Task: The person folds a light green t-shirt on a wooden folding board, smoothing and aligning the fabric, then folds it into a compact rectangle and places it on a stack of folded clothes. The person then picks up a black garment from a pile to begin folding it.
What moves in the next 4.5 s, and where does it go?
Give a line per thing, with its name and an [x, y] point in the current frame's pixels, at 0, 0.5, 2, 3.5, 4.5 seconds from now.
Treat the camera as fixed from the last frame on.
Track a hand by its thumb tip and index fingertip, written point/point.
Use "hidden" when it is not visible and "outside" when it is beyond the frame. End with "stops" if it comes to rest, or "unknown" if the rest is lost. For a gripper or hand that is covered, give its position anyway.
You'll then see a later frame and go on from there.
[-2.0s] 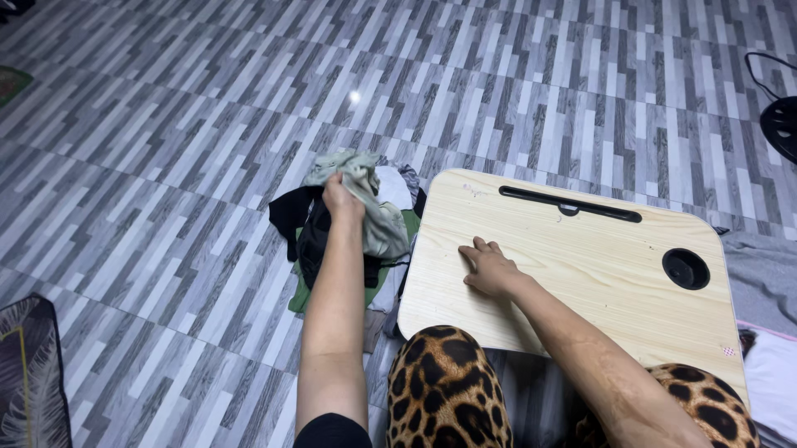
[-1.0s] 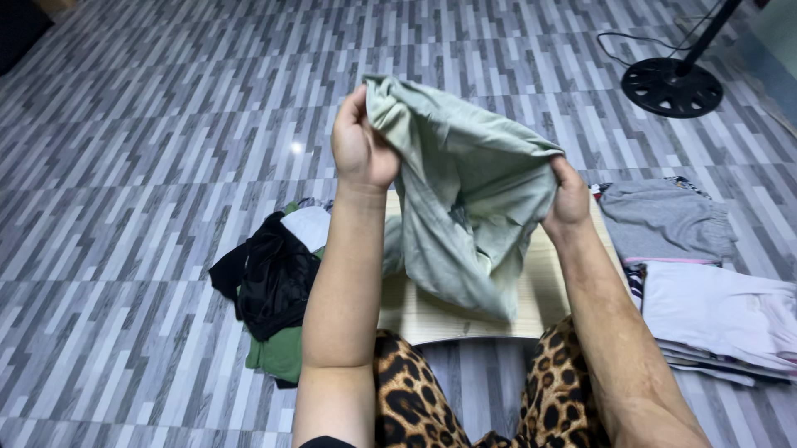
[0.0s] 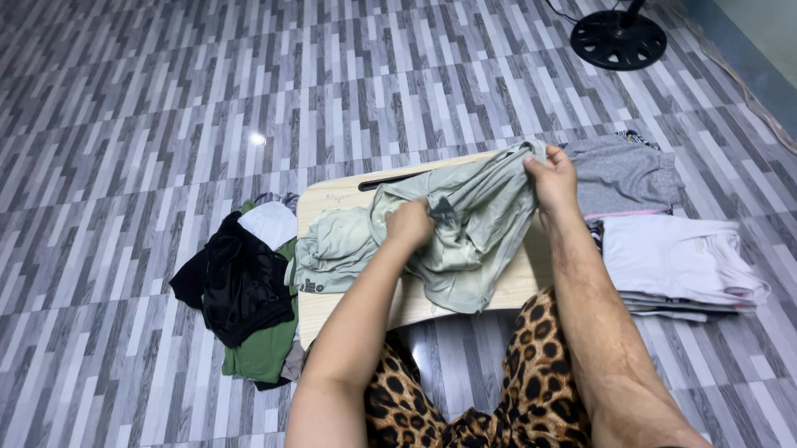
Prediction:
light green t-shirt: [451, 234] [441, 242] [440, 229] stops
left hand: [429, 220]/[425, 211] [448, 190]/[447, 182] [424, 206]/[412, 174] [401, 192]/[397, 184] [386, 155]/[391, 153]
right hand: [526, 159]/[534, 144] [469, 199]/[469, 178] [453, 225]/[448, 193] [482, 205]/[481, 196] [459, 199]/[458, 201]

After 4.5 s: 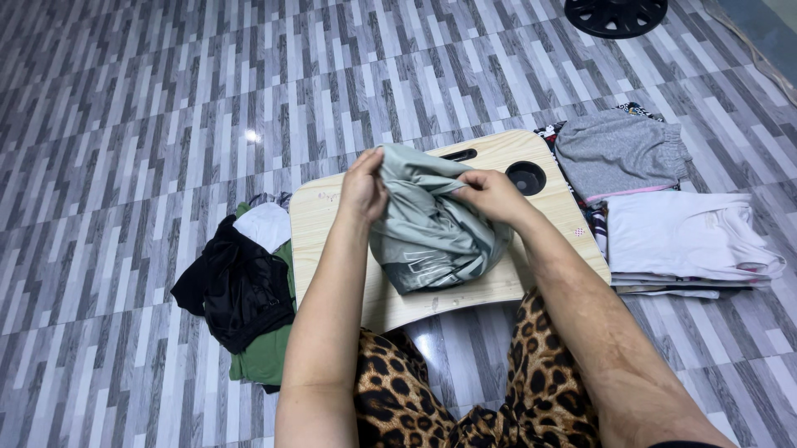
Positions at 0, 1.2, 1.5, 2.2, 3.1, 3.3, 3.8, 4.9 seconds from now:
light green t-shirt: [433, 224] [450, 200] [438, 199] [427, 225] [425, 217] [421, 202] [435, 197] [436, 214]
left hand: [378, 150]/[383, 148] [401, 162]/[399, 155] [343, 151]/[343, 142] [397, 192]/[409, 184] [347, 160]/[343, 161] [312, 160]/[308, 163] [321, 199]/[323, 192] [398, 161]/[405, 155]
right hand: [456, 191]/[455, 193] [519, 135]/[502, 142] [515, 142]/[506, 152] [435, 199]/[446, 197] [461, 176]/[464, 173] [487, 150]/[483, 154] [514, 137]/[506, 142] [461, 189]/[460, 184]

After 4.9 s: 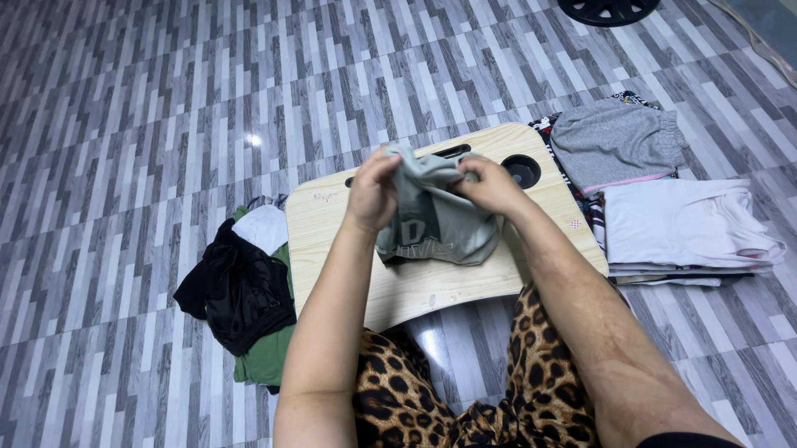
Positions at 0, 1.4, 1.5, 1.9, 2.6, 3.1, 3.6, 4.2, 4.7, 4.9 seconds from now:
light green t-shirt: [433, 212] [434, 211] [434, 210] [444, 221] [428, 223] [438, 219] [440, 211] [423, 206] [434, 229] [432, 221]
left hand: [392, 160]/[399, 153] [404, 158]/[400, 162] [406, 166]/[394, 163] [452, 189]/[440, 180] [413, 159]/[415, 166] [427, 171]/[417, 164] [427, 168]/[427, 177] [373, 151]/[372, 165] [443, 197]/[437, 171] [412, 174]/[405, 165]
right hand: [457, 185]/[456, 180] [464, 159]/[459, 164] [471, 152]/[466, 158] [473, 152]/[468, 158] [446, 189]/[446, 178] [477, 145]/[466, 149] [475, 148]/[475, 135] [450, 189]/[457, 181] [446, 183]/[444, 168] [451, 188]/[455, 167]

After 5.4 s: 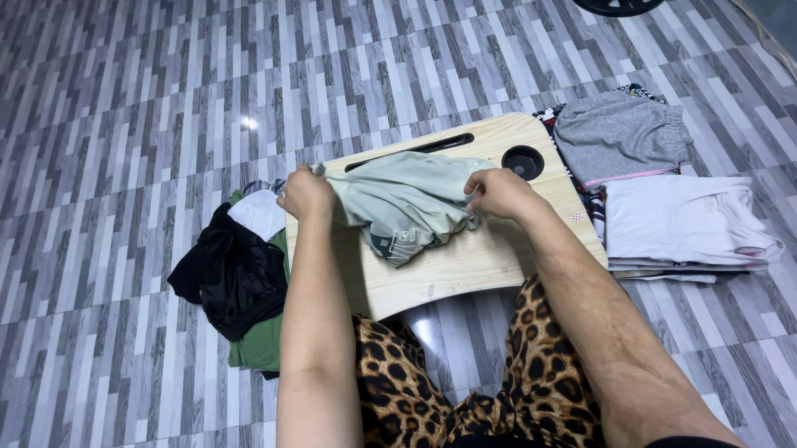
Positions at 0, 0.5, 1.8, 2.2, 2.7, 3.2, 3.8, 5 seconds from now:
light green t-shirt: [405, 202] [423, 205] [412, 188] [441, 180] [431, 198] [428, 189] [432, 201] [433, 207]
left hand: [320, 177]/[313, 172] [407, 188]/[415, 181] [341, 133]/[337, 128] [361, 174]/[361, 152] [396, 200]/[398, 190] [402, 149]/[397, 151] [363, 150]/[353, 151] [440, 164]/[436, 171]
right hand: [471, 209]/[470, 192] [456, 235]/[458, 218] [481, 141]/[477, 136] [541, 106]/[535, 100] [481, 140]/[489, 120] [425, 227]/[433, 192] [485, 140]/[470, 144] [453, 186]/[463, 130]

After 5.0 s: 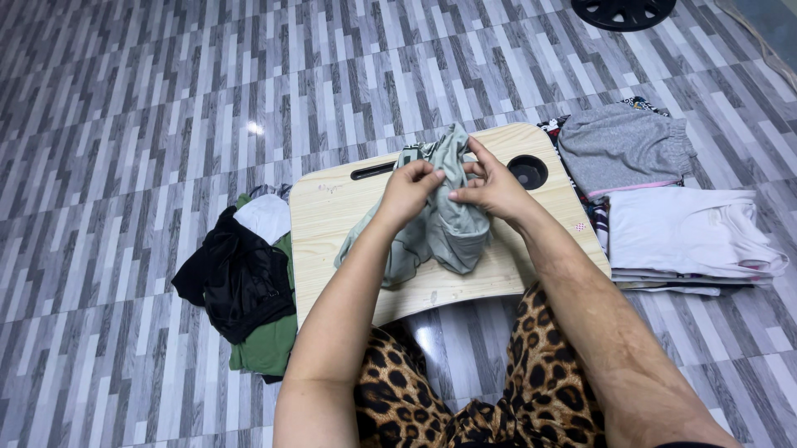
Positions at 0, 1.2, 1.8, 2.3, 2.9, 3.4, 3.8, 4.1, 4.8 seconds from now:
left hand: [444, 172]/[440, 179] [401, 147]/[408, 151] [439, 170]/[447, 158] [440, 197]/[439, 195] [364, 166]/[359, 148] [444, 165]/[441, 168] [411, 149]/[418, 153] [416, 149]/[416, 146] [413, 153]/[405, 164]
right hand: [457, 194]/[467, 139] [462, 171]/[459, 173] [440, 201]/[433, 188] [451, 188]/[446, 181] [517, 135]/[516, 127] [456, 175]/[457, 164] [448, 187]/[445, 167] [468, 162]/[461, 162] [472, 160]/[472, 147]

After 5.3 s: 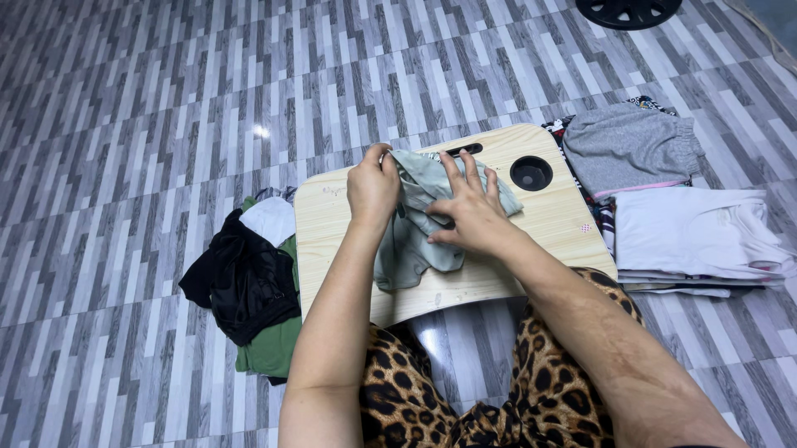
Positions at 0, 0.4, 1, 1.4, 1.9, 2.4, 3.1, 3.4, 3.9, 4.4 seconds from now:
light green t-shirt: [421, 218] [416, 218] [419, 215] [420, 218] [426, 218] [403, 203] [425, 215] [416, 213] [412, 213] [414, 203]
left hand: [388, 153]/[389, 147] [367, 154]/[368, 149] [349, 154]/[355, 146] [361, 158]/[365, 143] [430, 159]/[424, 153] [347, 135]/[345, 132] [407, 169]/[404, 163] [390, 164]/[392, 161] [380, 161]/[382, 156] [319, 165]/[314, 174]
right hand: [433, 242]/[433, 216] [444, 211]/[456, 203] [447, 203]/[458, 198] [455, 196]/[457, 181] [455, 193]/[460, 179] [468, 167]/[464, 159] [466, 199]/[472, 176] [463, 198]/[462, 175] [461, 189]/[464, 197] [534, 129]/[535, 122]

